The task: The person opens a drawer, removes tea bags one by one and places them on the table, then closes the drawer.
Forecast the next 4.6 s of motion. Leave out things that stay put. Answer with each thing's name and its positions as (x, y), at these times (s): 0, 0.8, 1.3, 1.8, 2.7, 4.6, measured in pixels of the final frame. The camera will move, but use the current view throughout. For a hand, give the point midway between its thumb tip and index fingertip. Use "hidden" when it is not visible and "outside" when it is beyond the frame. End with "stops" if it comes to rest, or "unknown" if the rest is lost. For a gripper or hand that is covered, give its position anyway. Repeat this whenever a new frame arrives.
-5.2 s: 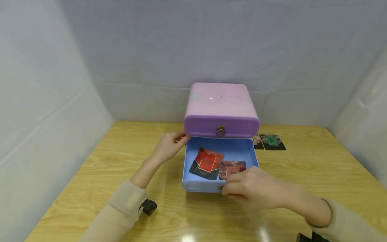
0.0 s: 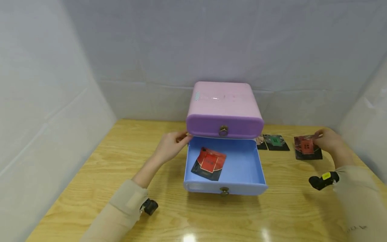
pink and black tea bag: (308, 147) (302, 153) (299, 152) (300, 148) (300, 144) (294, 143)
right hand: (307, 136) (299, 145) (292, 154) (297, 152) (291, 149) (288, 145)

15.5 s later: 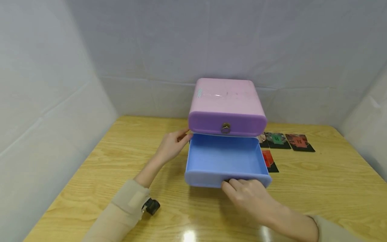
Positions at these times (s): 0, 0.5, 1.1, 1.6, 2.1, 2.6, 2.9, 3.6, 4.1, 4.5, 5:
light blue plastic drawer: (227, 163) (228, 161) (227, 159) (227, 157) (227, 155) (227, 153) (227, 153) (226, 150) (226, 149) (226, 148) (225, 146)
right hand: (223, 185) (222, 181) (223, 177) (222, 174) (222, 171) (221, 168) (220, 166) (219, 162) (219, 160) (220, 158) (220, 155)

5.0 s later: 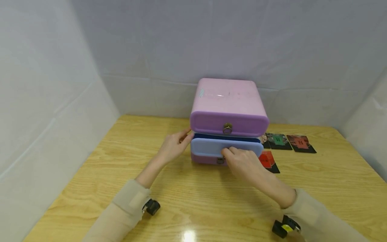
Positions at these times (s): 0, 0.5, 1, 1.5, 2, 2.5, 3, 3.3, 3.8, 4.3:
right hand: (221, 155) (220, 154) (218, 153) (218, 151) (215, 154) (215, 162) (214, 161) (214, 160) (215, 162) (215, 164)

